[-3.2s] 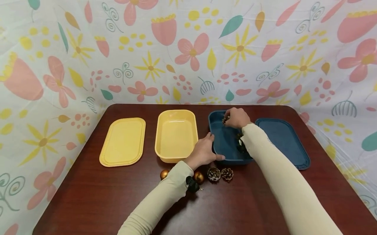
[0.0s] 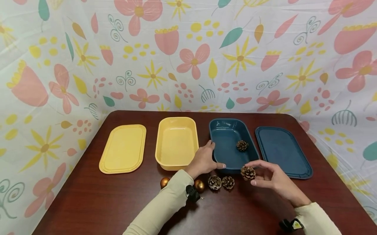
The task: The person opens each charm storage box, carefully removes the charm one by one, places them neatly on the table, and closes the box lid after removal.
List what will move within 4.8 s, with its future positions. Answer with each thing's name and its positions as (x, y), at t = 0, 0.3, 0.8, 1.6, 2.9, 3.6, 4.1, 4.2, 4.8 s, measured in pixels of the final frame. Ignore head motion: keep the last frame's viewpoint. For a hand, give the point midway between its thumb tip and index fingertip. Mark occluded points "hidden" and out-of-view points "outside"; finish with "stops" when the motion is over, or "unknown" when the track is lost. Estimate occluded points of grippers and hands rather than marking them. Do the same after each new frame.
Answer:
pine cone ornament: (248, 173) (251, 177) (250, 178) (247, 183) (241, 184) stops
right hand: (255, 172) (257, 175) (257, 175) (252, 181) (247, 185) (251, 183) (256, 165) (256, 159) (246, 142)

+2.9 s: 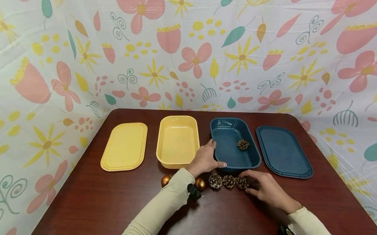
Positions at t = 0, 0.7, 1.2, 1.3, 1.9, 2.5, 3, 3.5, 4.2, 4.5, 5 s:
pine cone ornament: (243, 145) (243, 145) (243, 145) (243, 145) (243, 145) (241, 143) (239, 143) (241, 141) (246, 140) (249, 140) (254, 146)
right hand: (248, 184) (251, 182) (257, 164) (257, 158) (247, 142) (245, 145) (246, 147) (244, 145) (248, 140) (252, 138) (259, 142)

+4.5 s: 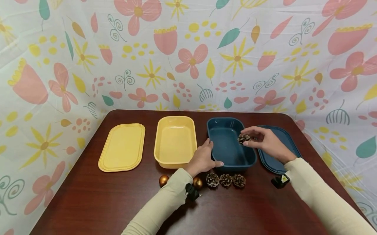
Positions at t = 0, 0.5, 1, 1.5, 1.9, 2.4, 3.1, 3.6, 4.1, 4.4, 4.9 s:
pine cone ornament: (244, 138) (249, 144) (254, 148) (258, 155) (261, 162) (258, 169) (255, 177) (253, 178) (252, 178) (250, 178) (250, 177)
right hand: (248, 137) (255, 141) (261, 146) (267, 151) (265, 161) (264, 165) (261, 177) stops

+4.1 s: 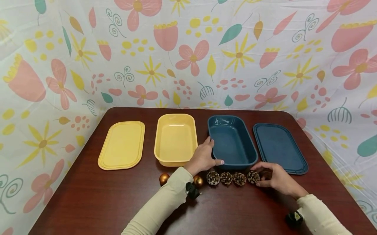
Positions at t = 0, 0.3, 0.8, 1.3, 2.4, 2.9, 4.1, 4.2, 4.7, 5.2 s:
right hand: (259, 177) (259, 178) (260, 176) (258, 175) (261, 171) (259, 167) (167, 131) (156, 131) (138, 126) (137, 135)

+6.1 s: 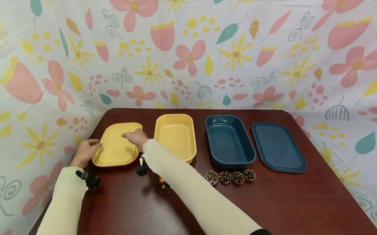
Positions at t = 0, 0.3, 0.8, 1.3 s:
yellow box lid: (118, 144) (114, 144) (116, 132) (134, 118)
left hand: (106, 141) (102, 142) (101, 128) (115, 116)
right hand: (133, 134) (133, 130) (138, 119) (161, 105)

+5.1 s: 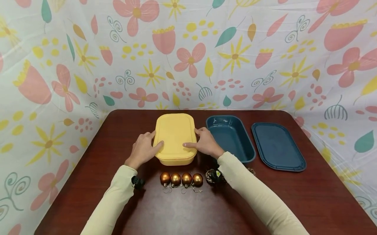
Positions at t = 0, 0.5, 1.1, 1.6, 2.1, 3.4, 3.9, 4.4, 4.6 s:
left hand: (165, 136) (166, 137) (166, 137) (178, 123) (254, 123) unknown
right hand: (195, 136) (196, 136) (196, 137) (210, 122) (270, 112) (303, 144) (304, 146) (312, 147) (313, 147)

